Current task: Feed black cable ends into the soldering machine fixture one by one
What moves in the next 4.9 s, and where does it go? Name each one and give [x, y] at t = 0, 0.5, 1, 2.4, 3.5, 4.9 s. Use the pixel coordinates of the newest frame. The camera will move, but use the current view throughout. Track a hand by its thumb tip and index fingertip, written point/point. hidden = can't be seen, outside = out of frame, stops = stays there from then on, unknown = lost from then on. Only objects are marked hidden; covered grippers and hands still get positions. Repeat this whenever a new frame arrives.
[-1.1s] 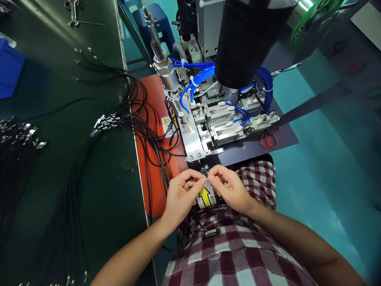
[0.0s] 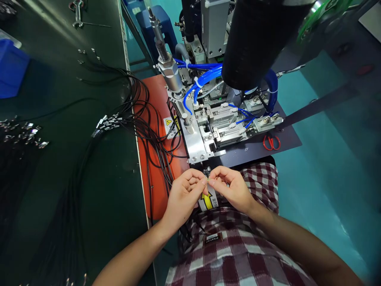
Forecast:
black cable with stripped end: [207, 180] [207, 181] [209, 179] [209, 169] stops
left hand: [209, 177]/[206, 181] [209, 176]/[206, 183] [210, 178]/[207, 182] [198, 178]/[206, 170] stops
right hand: [208, 179]/[211, 182] [209, 179]/[210, 183] [212, 178]/[213, 184] [212, 166]/[213, 170] stops

